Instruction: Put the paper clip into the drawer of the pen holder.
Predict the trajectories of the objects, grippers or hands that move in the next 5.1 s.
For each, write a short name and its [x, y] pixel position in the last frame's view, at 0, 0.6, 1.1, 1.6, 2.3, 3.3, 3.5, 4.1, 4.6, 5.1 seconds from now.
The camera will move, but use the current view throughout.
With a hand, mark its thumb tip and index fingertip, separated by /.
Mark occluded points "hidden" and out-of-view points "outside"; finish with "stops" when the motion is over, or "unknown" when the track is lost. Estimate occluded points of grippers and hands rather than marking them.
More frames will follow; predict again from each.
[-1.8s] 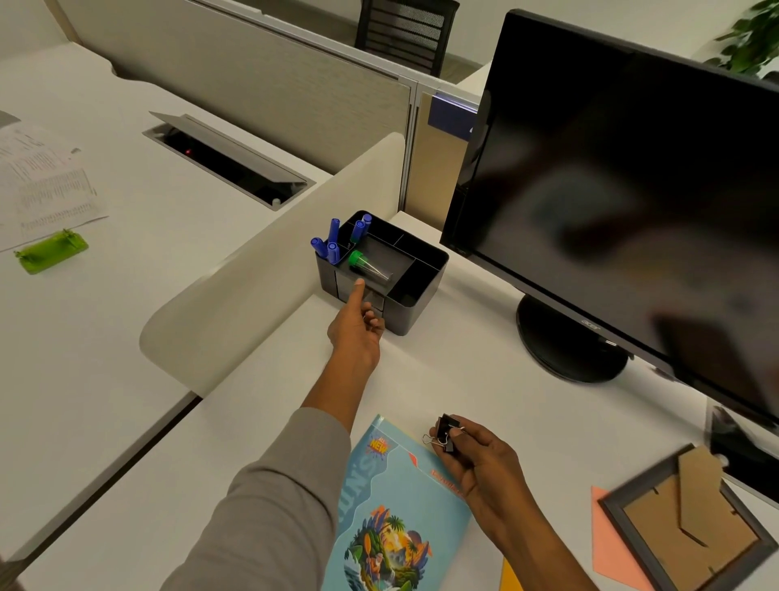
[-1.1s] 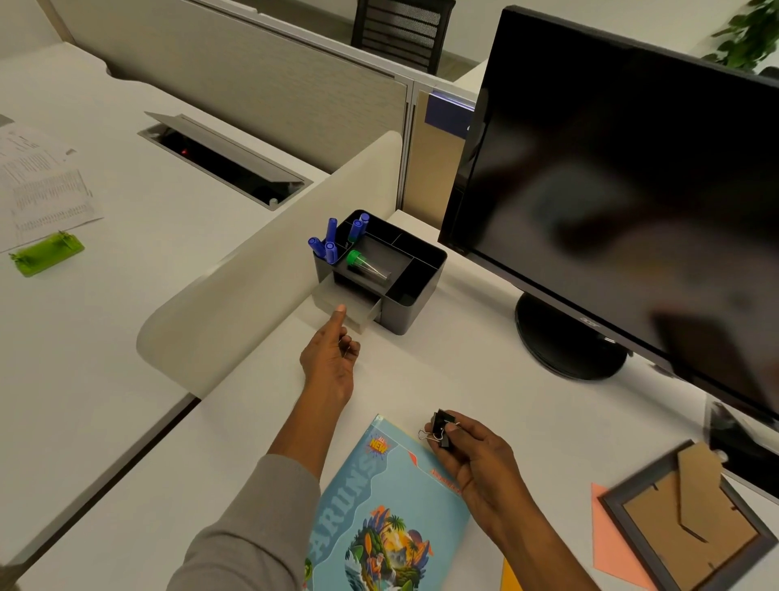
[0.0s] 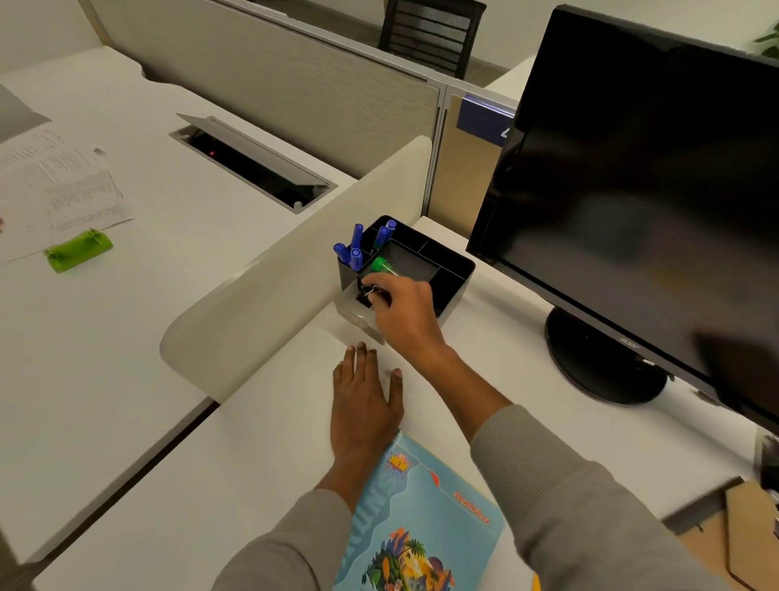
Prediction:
left hand: [393, 369]/[368, 346] [397, 369]/[368, 345] [397, 369]/[368, 344] [398, 370]/[368, 344] [397, 371]/[368, 346] [485, 438]/[475, 419] [601, 538]/[591, 510] outside outside outside
right hand: [375, 294]/[366, 279] [370, 306]/[360, 286] [367, 324]/[355, 304] [365, 316]/[360, 299] [403, 317]/[391, 307] outside/[676, 570] outside outside outside outside

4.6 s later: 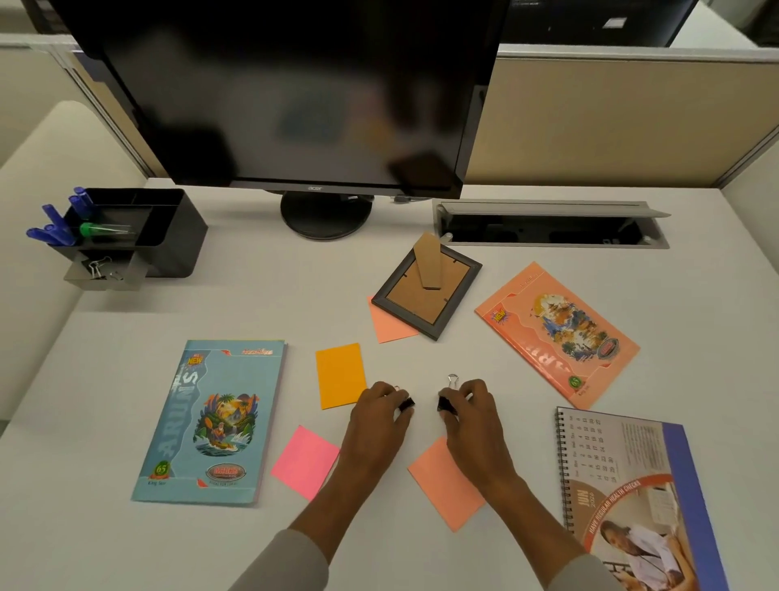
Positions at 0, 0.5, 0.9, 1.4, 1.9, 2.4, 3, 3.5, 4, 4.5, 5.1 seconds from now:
small black binder clip: [405, 402] [400, 394] [398, 398] [392, 374] [367, 364] [318, 346] [203, 274] [111, 240] [109, 256] [107, 272] [111, 270]
large black binder clip: [448, 401] [435, 391] [433, 391] [414, 377] [375, 358] [326, 338] [210, 265] [108, 236] [109, 251] [109, 264] [111, 263]
left hand: [408, 402]/[406, 387] [395, 409]/[398, 405] [411, 393]/[394, 392] [400, 376]/[389, 370] [379, 369]/[376, 353] [270, 324]/[270, 321] [162, 326]/[151, 316] [162, 320]/[149, 311] [161, 317]/[145, 308] [162, 317]/[146, 308] [163, 318]/[139, 307]
right hand: [448, 408]/[442, 400] [433, 403]/[427, 382] [427, 404]/[423, 382] [409, 380]/[413, 366] [376, 353]/[366, 352] [323, 334]/[318, 330] [202, 261]/[200, 260] [97, 241]/[103, 238] [110, 273]/[105, 261] [112, 263]/[120, 263] [107, 277]/[136, 305]

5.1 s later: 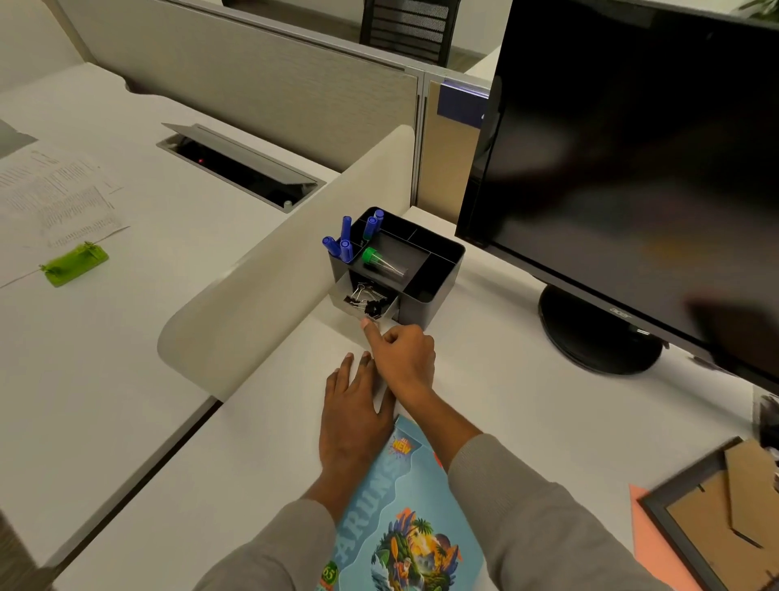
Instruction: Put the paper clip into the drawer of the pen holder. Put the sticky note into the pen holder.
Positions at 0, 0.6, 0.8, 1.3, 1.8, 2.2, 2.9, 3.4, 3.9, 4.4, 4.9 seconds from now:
translucent pen holder drawer: [365, 302] [371, 289] stops
left hand: [391, 381]/[371, 351] [392, 378]/[371, 352] [391, 378]/[372, 352] [392, 379]/[372, 350] [392, 379]/[373, 352] [387, 381]/[372, 357] [417, 386]/[431, 396] outside outside outside outside
right hand: [367, 316]/[375, 354] [374, 303]/[366, 313] [374, 317]/[373, 299] [365, 327]/[369, 307] [363, 326]/[362, 318] [449, 334]/[425, 356] [652, 526]/[638, 543] outside outside outside outside

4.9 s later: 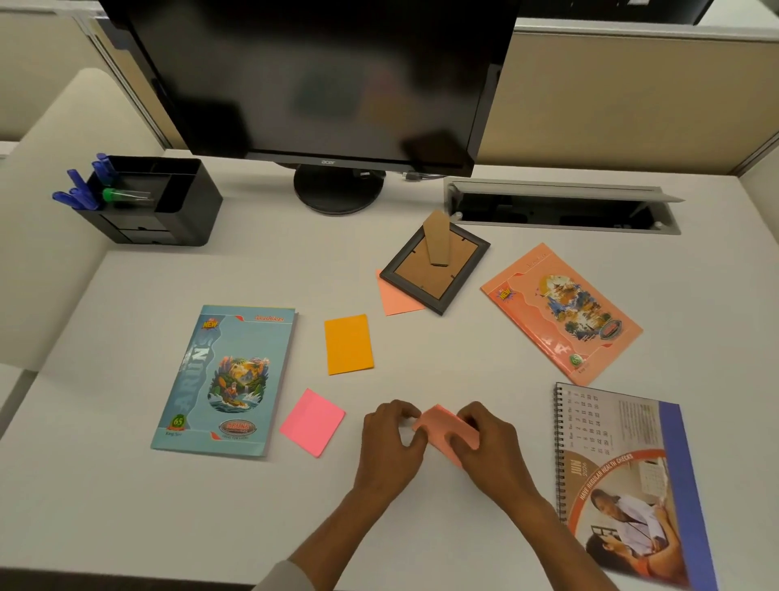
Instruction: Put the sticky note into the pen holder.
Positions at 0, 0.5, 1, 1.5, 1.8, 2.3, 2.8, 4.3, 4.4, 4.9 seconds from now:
salmon sticky note pad: [446, 433] [400, 366] [374, 330] [375, 335] [387, 332] [389, 336] [385, 343] [395, 344] [393, 344] [391, 351]
yellow-orange sticky note pad: [349, 344] [349, 344] [349, 344] [347, 345] [356, 344] [365, 342] [368, 369] [368, 339] [368, 338] [365, 346]
left hand: [426, 427]/[420, 413] [382, 368]/[378, 358] [355, 347]/[325, 343] [348, 359]/[327, 337] [341, 340]/[338, 335] [359, 340]/[361, 334] [362, 345]/[364, 344] [338, 376]/[319, 352] [341, 398]/[309, 367] [338, 418]/[311, 388]
right hand: [452, 436]/[458, 434] [412, 372]/[414, 358] [386, 339]/[390, 328] [384, 344]/[389, 337] [394, 342]/[396, 341] [397, 338]/[404, 335] [403, 341]/[398, 333] [408, 347]/[407, 331] [407, 348]/[405, 334] [404, 356]/[399, 345]

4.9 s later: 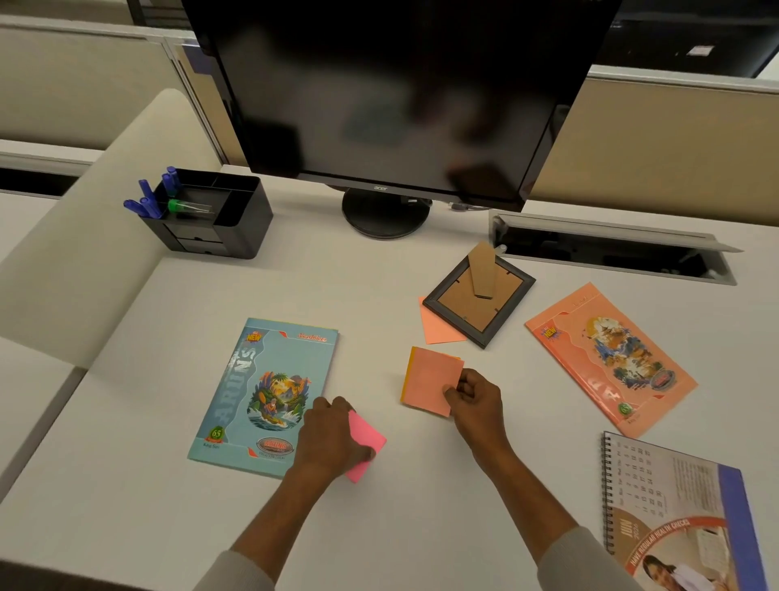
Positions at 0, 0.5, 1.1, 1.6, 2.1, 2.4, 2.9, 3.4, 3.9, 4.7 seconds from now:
salmon sticky note pad: [433, 381] [444, 378] [438, 354] [442, 345] [445, 357] [464, 340] [478, 345] stops
yellow-orange sticky note pad: [408, 374] [420, 354] [417, 345] [443, 336] [447, 351] hidden hidden hidden [480, 339] [480, 335]
pink sticky note pad: [363, 442] [412, 384] [436, 361] [447, 344] [450, 340] [466, 337] [491, 333] [502, 326] [504, 336] [504, 336]
left hand: [375, 446]/[348, 412] [400, 375]/[398, 362] [417, 359]/[408, 353] [417, 359]/[418, 349] [417, 367]/[423, 354] [416, 339]/[416, 336] [450, 323]/[423, 322] [435, 328]/[416, 321] [449, 324]/[411, 320] [422, 329]/[407, 328]
right hand: [446, 388]/[443, 376] [452, 392]/[447, 373] [455, 369]/[442, 361] [455, 370]/[454, 350] [456, 370]/[455, 355] [466, 367]/[472, 349] [481, 371]/[486, 355] stops

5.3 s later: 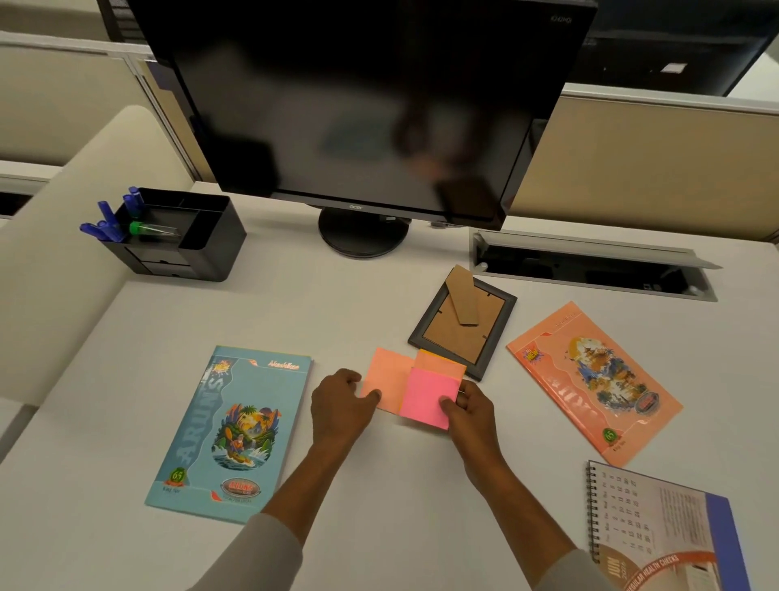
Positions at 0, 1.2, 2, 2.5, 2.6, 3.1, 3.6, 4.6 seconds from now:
salmon sticky note pad: [438, 367] [435, 376] [445, 363] [424, 364] [422, 362] [416, 380] [415, 377] [349, 313]
yellow-orange sticky note pad: [441, 356] [438, 366] [446, 353] [416, 353] [412, 351] [416, 376] [415, 372] [350, 308]
pink sticky note pad: [430, 397] [426, 408] [437, 395] [424, 396] [422, 394] [415, 390] [413, 385] [343, 324]
salmon sticky note pad: [388, 379] [390, 383] [398, 392] [397, 387] [396, 380] [412, 373] [413, 370] [345, 304]
left hand: [380, 390]/[359, 379] [391, 392]/[366, 378] [388, 394]/[384, 380] [396, 391]/[405, 378] [398, 389]/[404, 374] [397, 388]/[397, 367] [389, 385]/[391, 372] [319, 333]/[319, 313]
right hand: [443, 396]/[444, 381] [439, 404]/[441, 396] [453, 395]/[447, 380] [441, 384]/[436, 376] [438, 382]/[437, 371] [433, 392]/[432, 373] [435, 386]/[428, 374] [361, 323]/[357, 303]

